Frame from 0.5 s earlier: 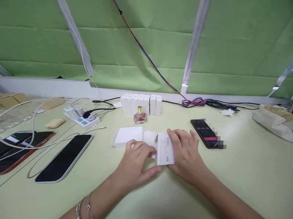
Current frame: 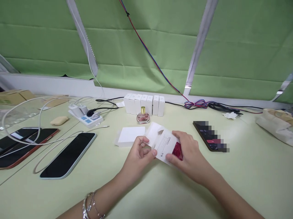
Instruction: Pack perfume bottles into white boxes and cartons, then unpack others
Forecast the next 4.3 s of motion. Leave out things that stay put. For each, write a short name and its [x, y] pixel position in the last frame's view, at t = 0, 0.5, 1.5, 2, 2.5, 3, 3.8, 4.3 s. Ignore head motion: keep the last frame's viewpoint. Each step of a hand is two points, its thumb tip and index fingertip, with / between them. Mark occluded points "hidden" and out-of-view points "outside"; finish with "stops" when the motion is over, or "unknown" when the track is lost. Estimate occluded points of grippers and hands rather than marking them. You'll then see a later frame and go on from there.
white carton with pink rose picture: [166, 146] [169, 163] [139, 175] [130, 174] [130, 170] [126, 171] [128, 177] [128, 177]
left hand: [156, 149]/[148, 144] [154, 144]/[148, 132] [129, 198]/[140, 175] [116, 183]/[120, 161] [143, 139]/[139, 128] [124, 129]/[126, 121] [115, 197]/[120, 169] [119, 186]/[124, 166]
right hand: [168, 151]/[172, 133] [171, 150]/[168, 147] [165, 168]/[162, 172] [158, 178]/[153, 177] [157, 139]/[154, 141] [141, 172]/[134, 163] [151, 181]/[142, 164] [148, 179]/[140, 162]

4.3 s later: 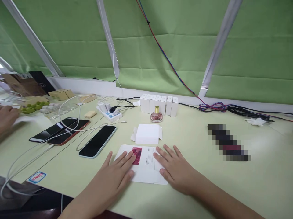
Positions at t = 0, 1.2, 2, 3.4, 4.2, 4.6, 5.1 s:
white carton with pink rose picture: [143, 164] [131, 146] stops
pink perfume bottle: [157, 117] [144, 118] [143, 117] [144, 116] stops
gold bottle cap: [157, 109] [157, 109] [142, 109] [135, 95] [144, 109] [140, 113] [136, 118]
white cardboard insert: [147, 134] [141, 134] [137, 128] stops
left hand: [135, 170]/[139, 155] [149, 145]/[150, 134] [143, 110]/[143, 110] [137, 97]/[137, 96] [145, 107]/[147, 108] [138, 114]/[137, 114] [137, 117]/[137, 114]
right hand: [160, 170]/[153, 155] [147, 121]/[146, 116] [144, 121]/[143, 116] [146, 120]/[145, 115] [146, 120]/[146, 115] [148, 119]/[148, 114] [149, 119]/[149, 114]

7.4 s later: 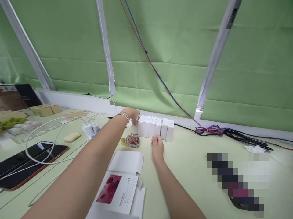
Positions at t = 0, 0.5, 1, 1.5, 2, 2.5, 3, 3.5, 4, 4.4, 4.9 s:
white carton with yellow flower picture: [135, 125] [168, 145] outside outside [213, 218] [202, 207] [201, 206] [200, 197] [215, 214] [214, 208] [208, 197]
yellowish perfume bottle: hidden hidden hidden hidden hidden hidden hidden [201, 185] [203, 181] [197, 174] hidden
gold bottle cap: hidden hidden hidden hidden hidden [195, 188] [193, 183] [201, 168] [195, 160] [192, 158] [171, 149]
left hand: [142, 119]/[140, 117] [155, 150]/[168, 125] outside/[218, 179] [213, 197]/[216, 194] [187, 197]/[184, 190] [178, 199]/[174, 202] [188, 169]/[195, 175] [191, 164]/[198, 172] [200, 165]/[200, 164] [197, 162]/[194, 160] [174, 151]/[176, 147]
right hand: [155, 137]/[153, 139] [153, 153]/[169, 119] outside/[191, 172] [211, 206]/[195, 182] [217, 204]/[204, 200] [223, 201]/[215, 198] [201, 200]/[208, 176] [197, 202]/[192, 181] [210, 211]/[199, 185] [208, 203]/[201, 183] [206, 200]/[201, 181]

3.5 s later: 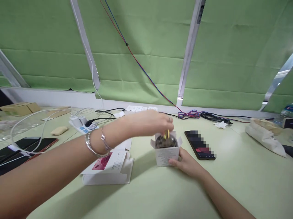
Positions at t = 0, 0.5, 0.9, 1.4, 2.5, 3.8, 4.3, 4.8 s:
white carton with yellow flower picture: [167, 153] [168, 153] [169, 150] [168, 148] [181, 158] [178, 146] [179, 156] [181, 153]
yellowish perfume bottle: [165, 142] [165, 138] [163, 136] hidden [159, 153] [146, 126] stops
gold bottle cap: [167, 133] [161, 126] [160, 127] [145, 122] [150, 148] [141, 131] [142, 136] [143, 142]
left hand: [160, 131]/[165, 136] [163, 128]/[165, 129] [162, 128]/[163, 129] [148, 124]/[150, 122] [157, 149]/[157, 145] [138, 124]/[142, 125] unknown
right hand: [168, 159]/[167, 149] [172, 158]/[169, 148] [172, 154]/[170, 146] [173, 155]/[172, 146] [187, 159]/[181, 154] [181, 151]/[178, 141] [177, 159]/[178, 147] [177, 158]/[178, 147]

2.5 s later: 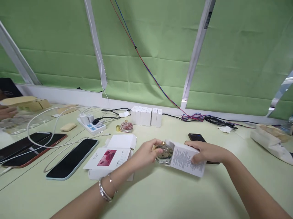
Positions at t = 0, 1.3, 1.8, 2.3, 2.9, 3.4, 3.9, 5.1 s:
white carton with yellow flower picture: [187, 159] [183, 147] [184, 156] [186, 154] [187, 153] [184, 149] [185, 156] [199, 146]
yellowish perfume bottle: [164, 153] [151, 127] stops
gold bottle cap: [156, 147] [146, 131] [147, 136] [148, 141] [149, 143] [156, 141] stops
left hand: [163, 149]/[163, 145] [144, 124]/[148, 125] unknown
right hand: [193, 160]/[186, 155] [187, 153]/[183, 142] [183, 160]/[184, 148] [183, 158]/[184, 148] [183, 157]/[184, 148] [183, 155]/[183, 148] [185, 159]/[185, 149] [191, 152]/[192, 143]

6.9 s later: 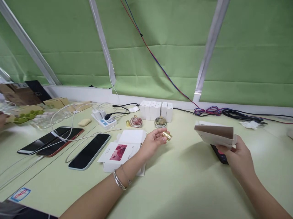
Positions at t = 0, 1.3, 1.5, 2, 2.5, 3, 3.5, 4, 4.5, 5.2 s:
white carton with yellow flower picture: [215, 135] [216, 138] [214, 139] [210, 139] [213, 146] [199, 144] [192, 153] [206, 147] [216, 148] [199, 143]
gold bottle cap: [167, 136] [178, 162] [177, 164] [161, 134] [158, 130] [154, 125] [154, 125] hidden hidden hidden
white cardboard insert: hidden hidden hidden hidden hidden [198, 144] [193, 154] [182, 135] [156, 123] [178, 130]
left hand: [169, 137]/[167, 130] [180, 171]/[181, 166] [180, 172]/[181, 168] [160, 137]/[163, 130] [153, 123]/[151, 119] [193, 153]/[192, 152] [179, 147]/[188, 148] [153, 130]/[160, 129] [141, 122]/[135, 121] [160, 119]/[161, 118]
right hand: [218, 144]/[220, 136] [216, 147]/[217, 138] [215, 147]/[216, 138] [214, 148]/[213, 138] [211, 147]/[213, 139] [208, 153]/[204, 143] [200, 158]/[196, 148] [209, 148]/[213, 142] [212, 146]/[216, 140] [209, 154]/[201, 140]

